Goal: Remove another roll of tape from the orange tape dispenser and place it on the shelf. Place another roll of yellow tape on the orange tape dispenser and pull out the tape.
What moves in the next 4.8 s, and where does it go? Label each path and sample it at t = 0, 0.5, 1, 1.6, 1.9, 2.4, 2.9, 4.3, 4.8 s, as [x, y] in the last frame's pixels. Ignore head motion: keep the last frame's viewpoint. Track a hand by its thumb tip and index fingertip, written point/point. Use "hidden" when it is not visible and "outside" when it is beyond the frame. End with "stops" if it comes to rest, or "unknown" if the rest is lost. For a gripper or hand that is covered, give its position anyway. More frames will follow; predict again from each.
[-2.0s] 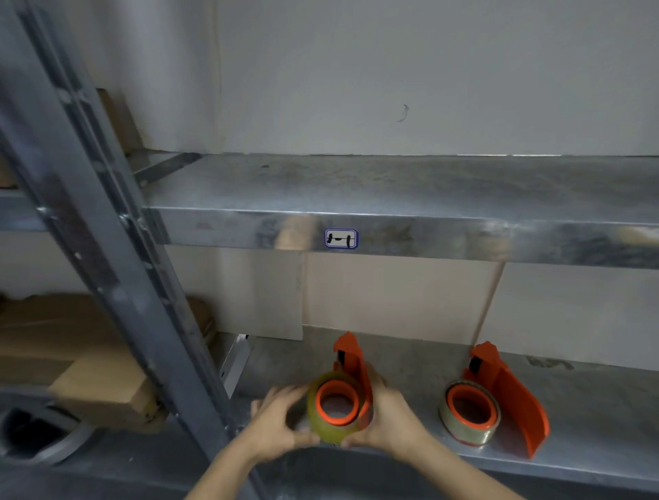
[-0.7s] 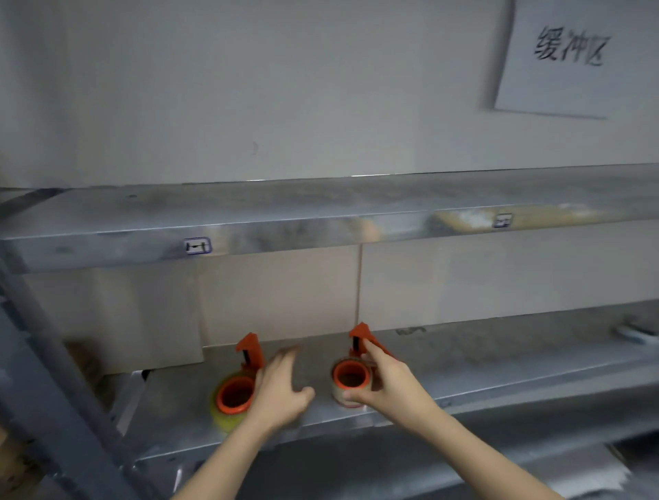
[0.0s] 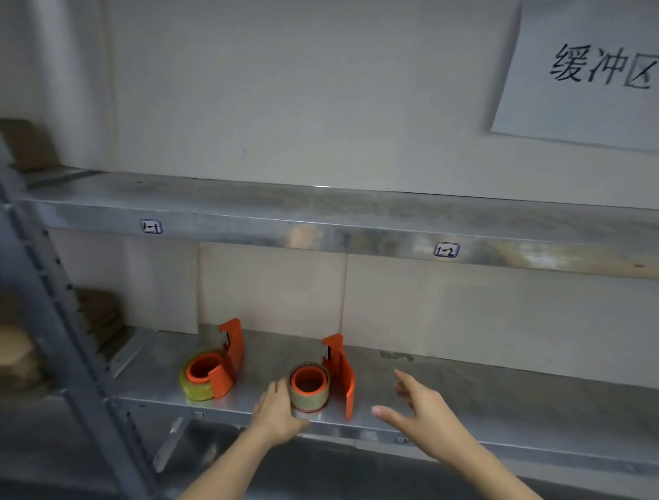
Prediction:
beige tape roll: [309, 388] [309, 382] [307, 377] [377, 340] [593, 406] outside outside outside outside
left hand: [311, 419]/[290, 375] [317, 405]/[296, 352] [309, 398]/[309, 358] [381, 374]/[376, 325] [636, 460]/[576, 378] outside outside outside outside
right hand: [370, 407]/[394, 361] [307, 394]/[318, 346] [309, 408]/[324, 387] [382, 361]/[390, 322] [619, 443]/[602, 383] outside outside outside outside

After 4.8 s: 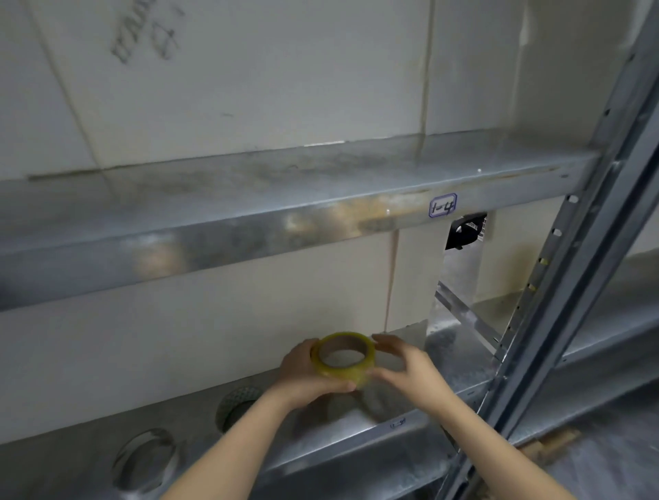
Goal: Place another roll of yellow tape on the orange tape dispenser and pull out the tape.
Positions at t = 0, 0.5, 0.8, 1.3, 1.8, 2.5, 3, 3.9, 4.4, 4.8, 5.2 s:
yellow tape roll: [344, 358] [171, 361] outside outside outside outside outside outside outside outside outside
left hand: [354, 389]/[336, 353] [170, 389]/[155, 378] outside outside outside outside outside outside outside outside outside
right hand: [363, 373]/[370, 338] [168, 380]/[180, 355] outside outside outside outside outside outside outside unknown

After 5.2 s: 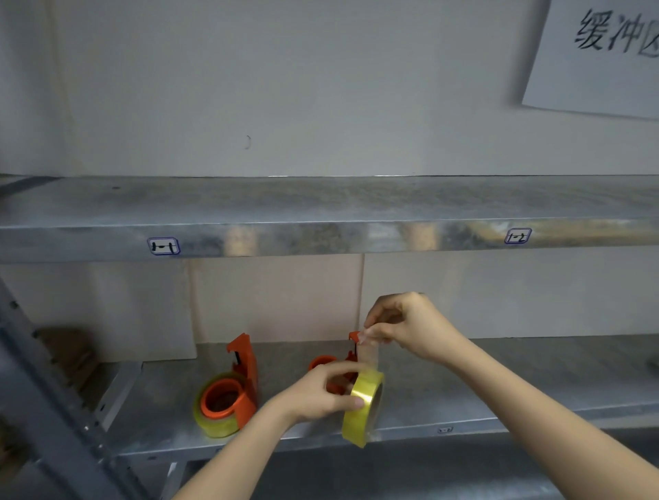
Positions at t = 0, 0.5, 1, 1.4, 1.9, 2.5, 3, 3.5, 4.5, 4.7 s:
orange tape dispenser: [338, 364] [338, 364] [338, 364] [338, 364] [338, 364] [338, 364] [343, 378] [358, 367] [389, 385] [387, 390]
yellow tape roll: [364, 407] [395, 388] [442, 385] [443, 384] [447, 384] [447, 383] [452, 380] [451, 381] [440, 367] [425, 370]
left hand: [365, 401]/[371, 367] [401, 388]/[392, 355] [447, 382]/[433, 352] [448, 381]/[432, 352] [449, 379]/[429, 354] [439, 373]/[421, 345] [323, 388]/[308, 342] [351, 379]/[339, 344] [404, 386]/[391, 345] [401, 387]/[388, 344]
right hand: [368, 332]/[368, 330] [410, 327]/[404, 326] [457, 328]/[453, 327] [467, 327]/[463, 325] [459, 328]/[462, 326] [453, 328]/[455, 326] [449, 329]/[453, 327] [450, 329]/[454, 326] [430, 303]/[433, 301] [423, 305]/[424, 305]

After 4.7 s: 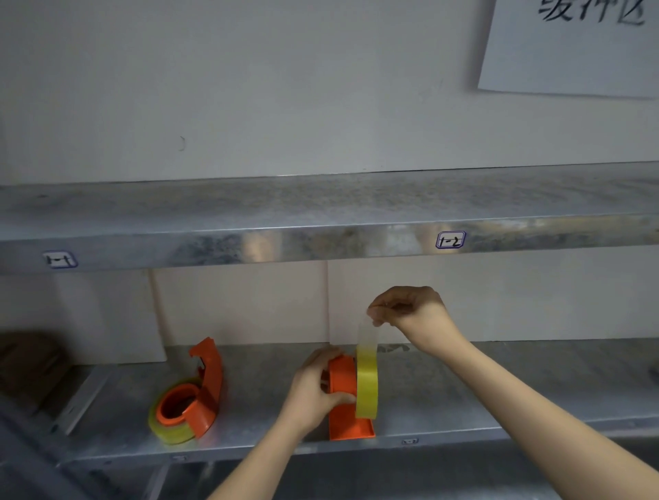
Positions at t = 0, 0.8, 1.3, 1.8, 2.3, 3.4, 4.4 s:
orange tape dispenser: [348, 398] [346, 402] [350, 401] [350, 399] [353, 402] [410, 374] outside
yellow tape roll: [367, 383] [346, 386] [341, 394] [340, 402] [346, 408] [407, 411] outside
left hand: [356, 397]/[345, 352] [363, 400]/[336, 337] [349, 407]/[338, 354] [350, 420]/[325, 363] [351, 444]/[343, 421] [419, 453]/[393, 384] outside/[392, 490]
right hand: [371, 313]/[369, 313] [345, 316]/[341, 318] [343, 318]/[341, 320] [346, 324]/[346, 326] [350, 337]/[354, 338] [411, 325]/[414, 327] [386, 407]/[396, 426]

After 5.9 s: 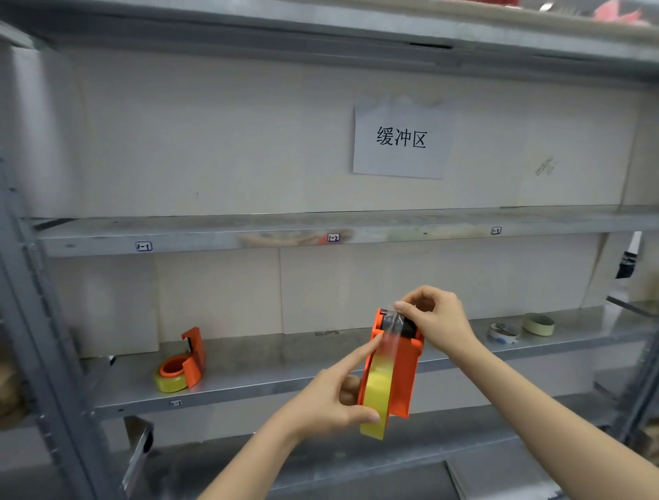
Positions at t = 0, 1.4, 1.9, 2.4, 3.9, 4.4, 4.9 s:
orange tape dispenser: [394, 363] [384, 357] [382, 364] [384, 366] [284, 350] [270, 340] [299, 318]
yellow tape roll: [377, 401] [370, 398] [364, 402] [367, 401] [278, 372] [260, 360] [290, 333]
left hand: [381, 411]/[383, 332] [371, 406]/[370, 395] [365, 415]/[352, 340] [363, 400]/[360, 333] [277, 362]/[277, 349] [258, 351]/[266, 342] [285, 330]/[291, 325]
right hand: [394, 304]/[401, 309] [381, 290]/[386, 295] [381, 298]/[387, 302] [385, 297]/[391, 301] [274, 401]/[281, 347] [254, 385]/[264, 336] [289, 349]/[290, 312]

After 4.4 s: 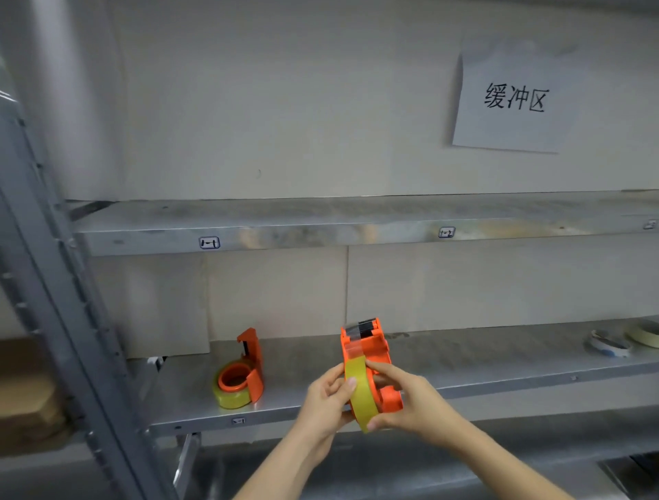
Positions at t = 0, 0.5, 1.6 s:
orange tape dispenser: [371, 367] [387, 329] [350, 349]
yellow tape roll: [361, 394] [379, 349] [344, 364]
left hand: [356, 382]/[362, 367] [369, 343]/[373, 336] [325, 367]/[330, 356]
right hand: [364, 433]/[361, 361] [385, 372]/[378, 323] [332, 362]/[358, 320]

